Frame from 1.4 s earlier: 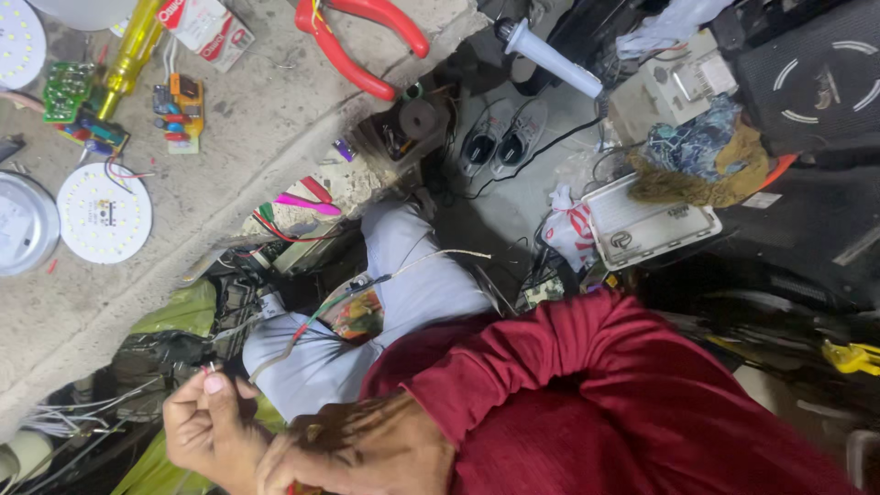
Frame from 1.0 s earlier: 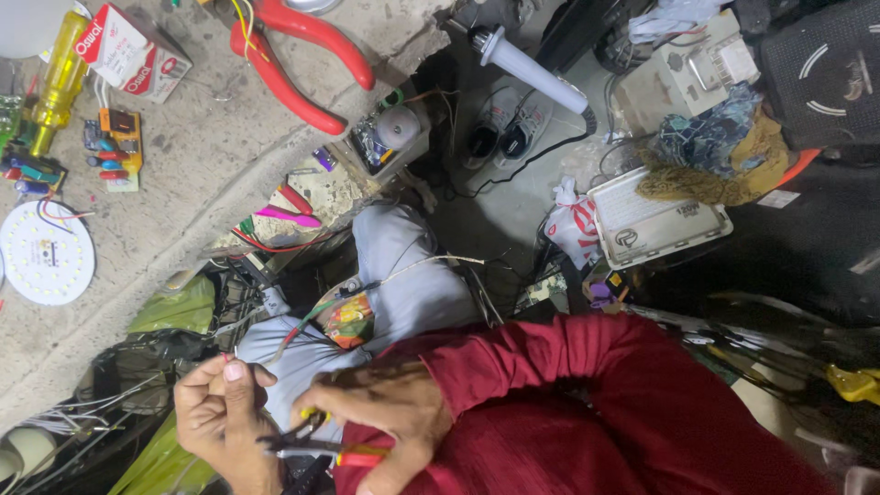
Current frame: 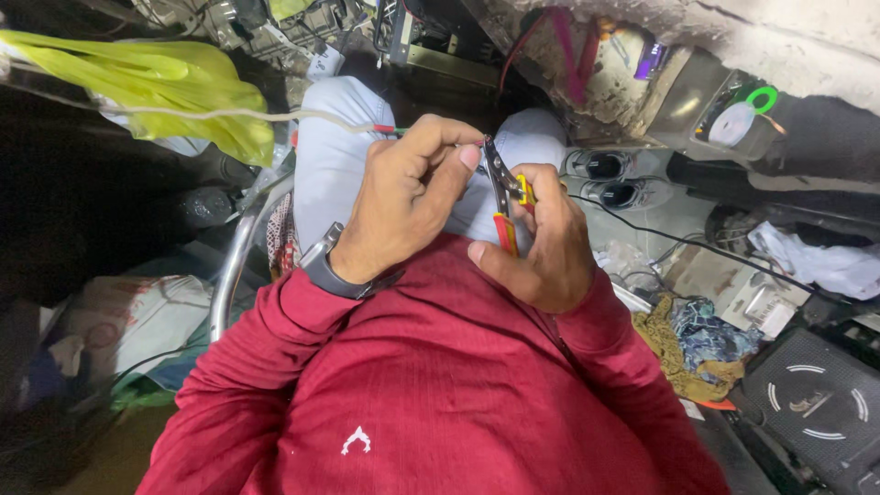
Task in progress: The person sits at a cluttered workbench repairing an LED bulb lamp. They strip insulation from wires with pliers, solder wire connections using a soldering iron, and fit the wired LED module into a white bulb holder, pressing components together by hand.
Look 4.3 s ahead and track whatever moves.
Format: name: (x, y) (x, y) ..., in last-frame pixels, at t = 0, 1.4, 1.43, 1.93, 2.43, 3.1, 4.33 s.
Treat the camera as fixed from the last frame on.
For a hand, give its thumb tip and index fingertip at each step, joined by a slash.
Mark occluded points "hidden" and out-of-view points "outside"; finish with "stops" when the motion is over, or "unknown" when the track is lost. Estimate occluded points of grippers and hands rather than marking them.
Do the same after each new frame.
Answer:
red and yellow wire stripper: (505, 199) (514, 214) (513, 213) (487, 206) (494, 206) (557, 192) outside
short red and white wires: (476, 146) (431, 146) (428, 144) (432, 140) (438, 141) (327, 126) (300, 124)
left hand: (470, 150)/(474, 142) (416, 148)/(428, 142) (412, 147)/(426, 139) (419, 149)/(439, 156) (426, 150)/(444, 155) (295, 130)/(328, 127) (291, 143)/(303, 123)
right hand: (479, 246)/(511, 181) (492, 265)/(504, 217) (488, 264)/(501, 214) (460, 259)/(477, 197) (474, 251)/(491, 210) (519, 249)/(534, 194) outside

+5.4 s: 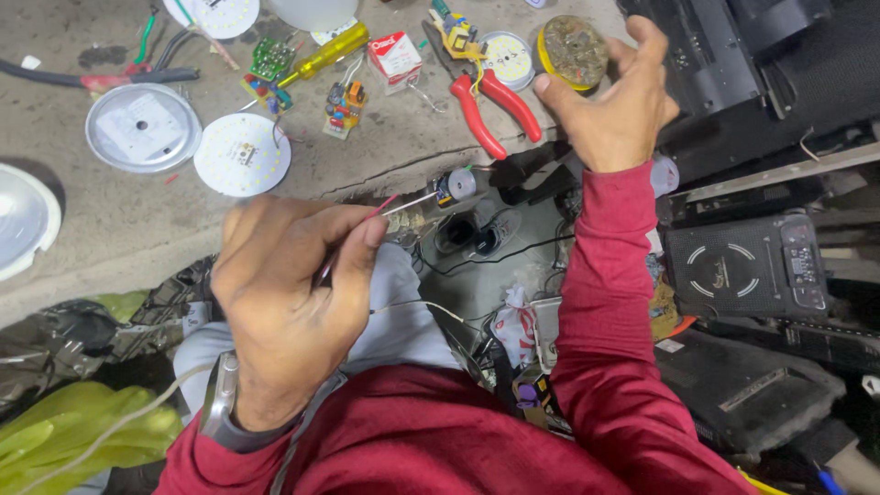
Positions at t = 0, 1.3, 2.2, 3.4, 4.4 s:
short red and white wires: (392, 206) (409, 178) (395, 184) (407, 208) (397, 211)
round yellow flux tin: (572, 52) (449, 194) (437, 189) (421, 220) (410, 221)
left hand: (379, 223)/(366, 218) (402, 202)/(391, 196) (369, 200)/(380, 199) (388, 210)/(396, 237) (376, 211)/(391, 238)
right hand: (546, 90)/(649, 14) (430, 231)/(482, 157) (409, 236)/(470, 154) (408, 252)/(447, 184) (399, 257)/(439, 182)

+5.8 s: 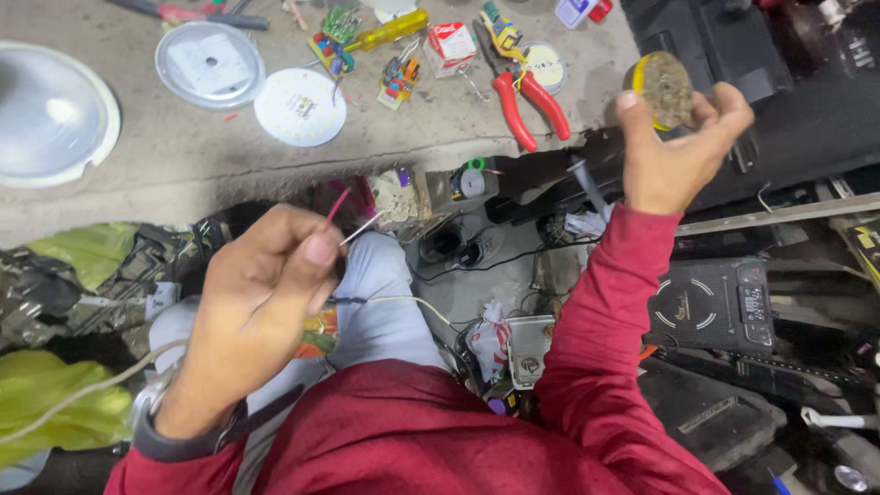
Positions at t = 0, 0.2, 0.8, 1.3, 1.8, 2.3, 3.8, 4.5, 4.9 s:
short red and white wires: (346, 223) (311, 235) (254, 255) (405, 182) (464, 116) (467, 114) stops
round yellow flux tin: (661, 91) (610, 70) stops
soldering iron with pale blue handle: (583, 176) (583, 176) (583, 176) (583, 176) (678, 226) (636, 109) (613, 104) stops
left hand: (331, 244)/(340, 255) (297, 259)/(309, 260) (251, 261)/(252, 260) (388, 210)/(386, 204) (455, 128)/(439, 143) (460, 126)/(438, 140) (462, 123)/(441, 133) stops
right hand: (619, 103)/(712, 81) (591, 91)/(663, 61) (530, 157)/(544, 158) (584, 197)/(554, 209) (720, 244)/(687, 239) (684, 115)/(649, 127) (665, 102)/(635, 120) stops

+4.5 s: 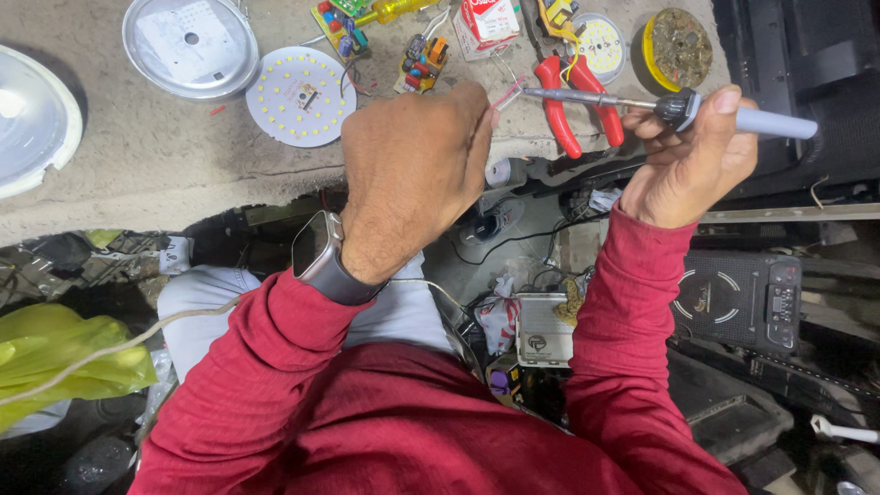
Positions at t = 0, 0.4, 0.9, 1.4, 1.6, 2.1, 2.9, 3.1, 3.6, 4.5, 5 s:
short red and white wires: (503, 99) (502, 99) (507, 108) (504, 106) (504, 107) (505, 106) (504, 105) (504, 105) (495, 107) (354, 322) (360, 165)
soldering iron with pale blue handle: (681, 110) (685, 106) (687, 109) (674, 111) (672, 111) (671, 110) (672, 106) (694, 105) (740, 168) (639, 166) (626, 170)
left hand: (493, 113)/(468, 125) (492, 116)/(468, 125) (494, 113)/(465, 123) (497, 108)/(466, 118) (497, 108)/(466, 118) (495, 107)/(465, 115) (495, 105)/(467, 114) (496, 105)/(466, 116) (486, 109)/(453, 124) (339, 314)/(331, 303) (329, 139)/(306, 140)
right hand: (740, 99)/(700, 111) (747, 98)/(699, 111) (752, 102)/(700, 113) (726, 105)/(688, 120) (725, 103)/(690, 119) (728, 106)/(686, 119) (729, 101)/(684, 115) (754, 101)/(690, 102) (791, 173)/(734, 157) (654, 159)/(634, 156) (557, 185)/(554, 182)

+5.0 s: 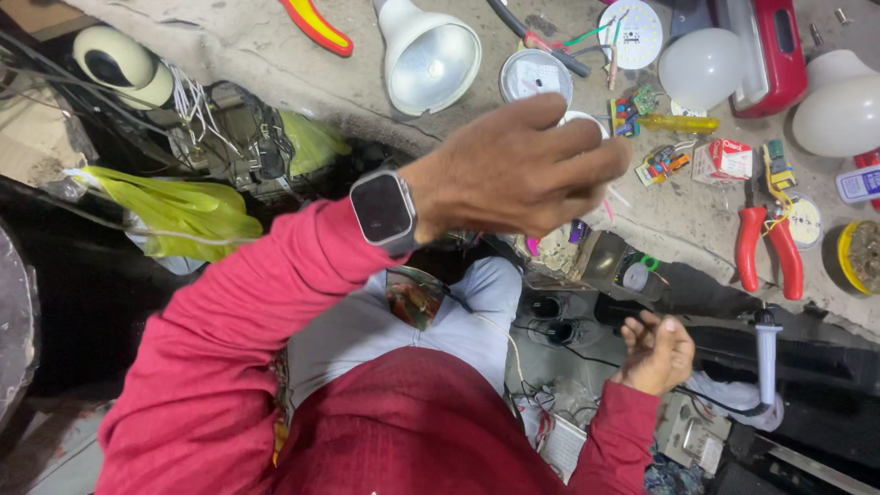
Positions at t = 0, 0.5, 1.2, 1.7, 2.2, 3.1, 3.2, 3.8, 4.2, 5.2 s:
red and yellow wire stripper: (314, 22) (314, 22) hidden hidden (265, 133) (662, 227) (702, 217) outside outside hidden
short red and white wires: (612, 202) (560, 164) (487, 110) stops
white LED bulb housing: (430, 60) (430, 60) (430, 60) (430, 60) (430, 60) (432, 61) (412, 54) (385, 94) (405, 92) (351, 106)
left hand: (585, 178)/(570, 171) (511, 89)/(505, 72) unknown
right hand: (674, 323)/(670, 319) (649, 309)/(649, 307) (590, 306)/(604, 297) (501, 308)/(516, 293) (422, 346)/(511, 306) (575, 290)/(713, 198) (603, 276)/(755, 185) (500, 70)/outside (417, 26)/outside outside

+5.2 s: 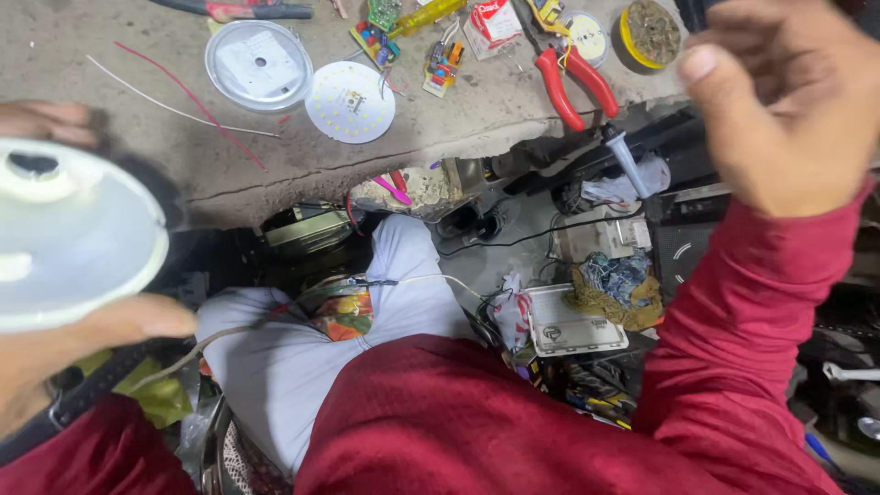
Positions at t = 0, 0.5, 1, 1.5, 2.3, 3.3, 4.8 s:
white LED bulb housing: (66, 234) (55, 170) (170, 138) (180, 116) (165, 127) (145, 152) (158, 118)
red-handled long-nose pliers: (564, 66) (564, 103) (619, 114) (306, 86) (130, 144) hidden (434, 125)
left hand: (189, 285)/(85, 166) (188, 244)/(93, 123) (252, 254)/(140, 108) (259, 238)/(156, 93) (249, 247)/(159, 80) (236, 251)/(146, 94) (252, 234)/(122, 79)
right hand: (690, 80)/(717, 45) (571, 149)/(602, 103) (592, 159)/(605, 131) (397, 43)/outside (216, 67)/(200, 58) (174, 119)/(169, 108) (486, 127)/(504, 73)

